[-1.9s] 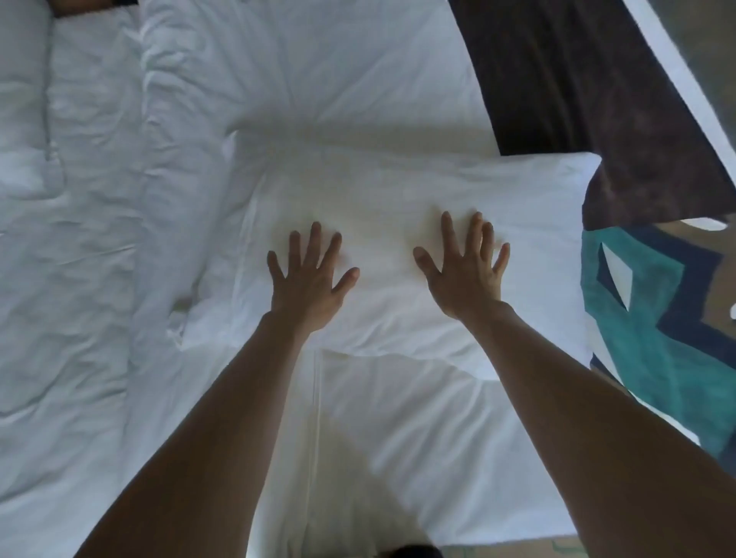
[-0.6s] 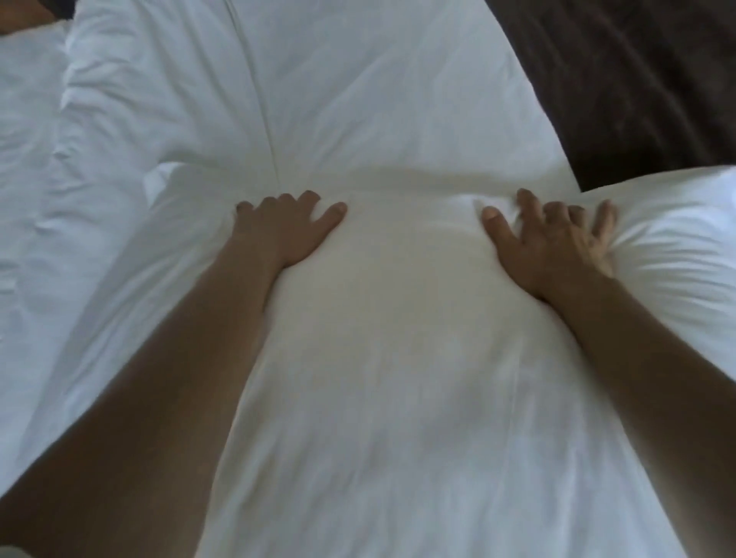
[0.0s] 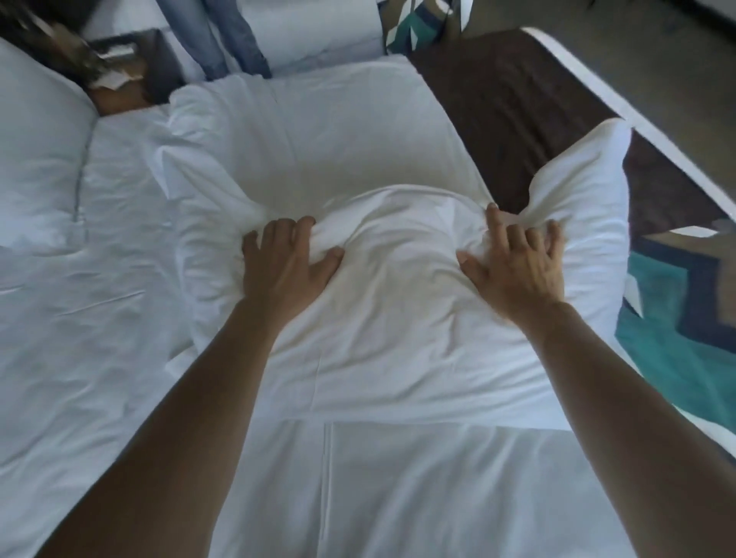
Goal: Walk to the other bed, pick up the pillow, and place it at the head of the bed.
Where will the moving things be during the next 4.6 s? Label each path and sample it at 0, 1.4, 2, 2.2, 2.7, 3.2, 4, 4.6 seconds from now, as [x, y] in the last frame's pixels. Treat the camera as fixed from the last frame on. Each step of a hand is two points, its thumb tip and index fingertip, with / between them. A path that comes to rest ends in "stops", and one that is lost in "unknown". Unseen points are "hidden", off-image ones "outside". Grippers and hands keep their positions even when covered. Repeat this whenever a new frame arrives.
white pillow: [397, 305] [371, 420] [401, 440] [410, 426] [402, 392] [399, 392] outside outside
left hand: [335, 253]/[305, 233] [112, 395]/[100, 405] [157, 412]/[179, 392] [160, 324]/[110, 338] [191, 337]/[195, 310] [186, 343]/[194, 305] outside outside
right hand: [463, 253]/[498, 209] [634, 271]/[620, 274] [683, 336]/[683, 342] [661, 312]/[688, 336] [552, 341]/[554, 298] [546, 271]/[569, 297] [4, 150]/[79, 176] outside

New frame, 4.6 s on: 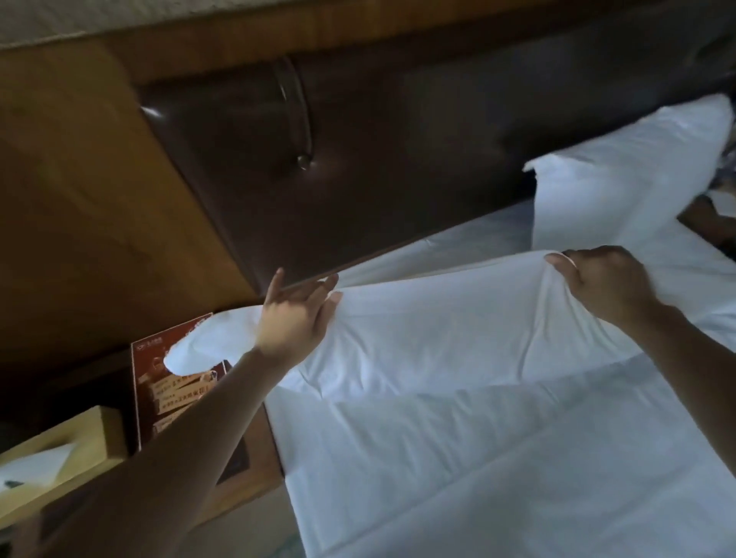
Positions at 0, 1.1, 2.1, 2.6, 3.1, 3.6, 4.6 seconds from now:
white pillow: [443, 328] [370, 254] [399, 252] [406, 253] [382, 255] [369, 259] [414, 537]
left hand: [329, 291]/[329, 274] [330, 262]/[321, 248] [318, 260]/[299, 255] unknown
right hand: [559, 248]/[577, 269] [388, 220]/[394, 217] [485, 180]/[497, 173] [496, 162]/[523, 185] [459, 169]/[466, 167] [404, 231]/[421, 210] outside

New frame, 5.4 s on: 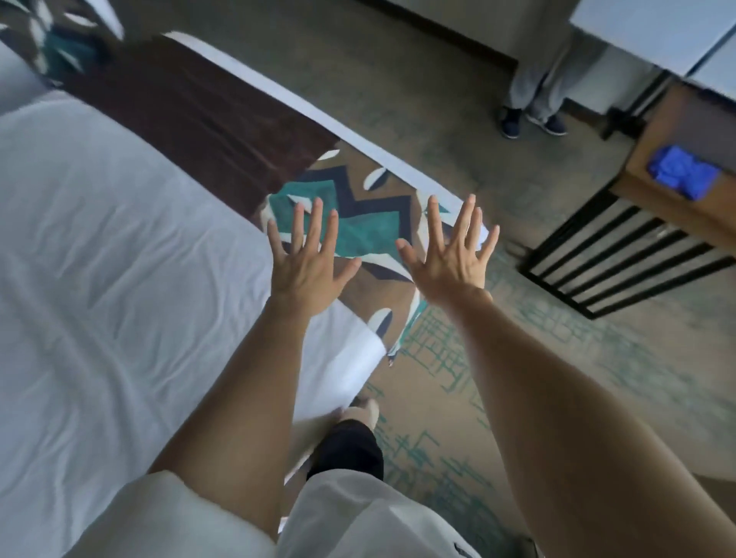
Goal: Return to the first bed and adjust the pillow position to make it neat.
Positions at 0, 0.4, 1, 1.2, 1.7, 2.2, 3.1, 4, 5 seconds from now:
left hand: [356, 257]/[326, 218] [442, 177]/[426, 135] [495, 132]/[480, 102] [507, 114]/[488, 88] [508, 68]/[477, 53] [449, 25]/[420, 19] outside outside outside
right hand: [402, 239]/[436, 201] [480, 177]/[514, 151] [537, 119]/[566, 103] [559, 102]/[583, 83] [552, 38]/[566, 18] outside outside outside outside

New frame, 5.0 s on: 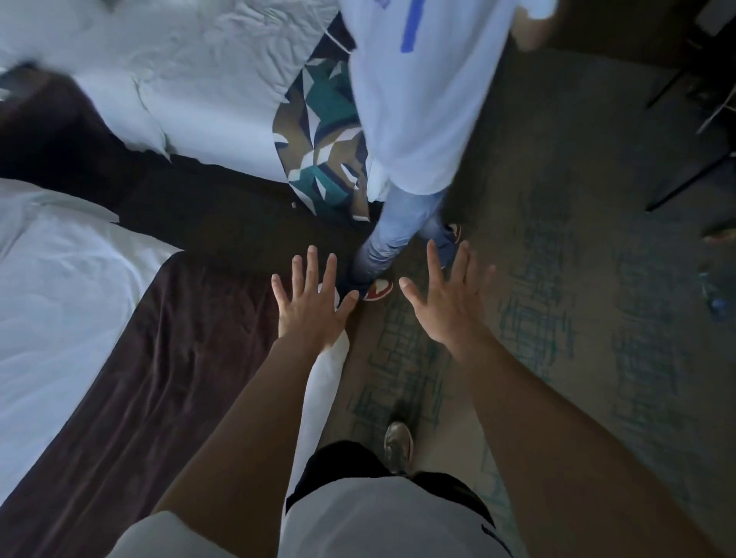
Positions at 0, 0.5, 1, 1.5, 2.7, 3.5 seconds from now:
left hand: [354, 291]/[329, 254] [351, 204]/[326, 181] [307, 127]/[281, 116] [250, 84]/[221, 81] [41, 55]/[7, 64] outside
right hand: [405, 276]/[436, 242] [391, 181]/[412, 154] [331, 96]/[345, 76] [269, 61]/[271, 42] [43, 21]/[31, 3] outside

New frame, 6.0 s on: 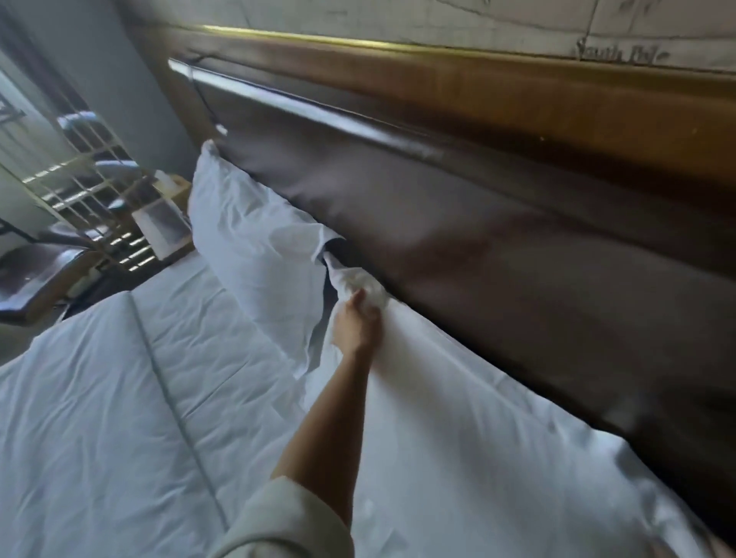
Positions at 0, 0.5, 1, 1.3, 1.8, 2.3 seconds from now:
white pillow: hidden [460, 440] [469, 447] [469, 457] [478, 481] [475, 462]

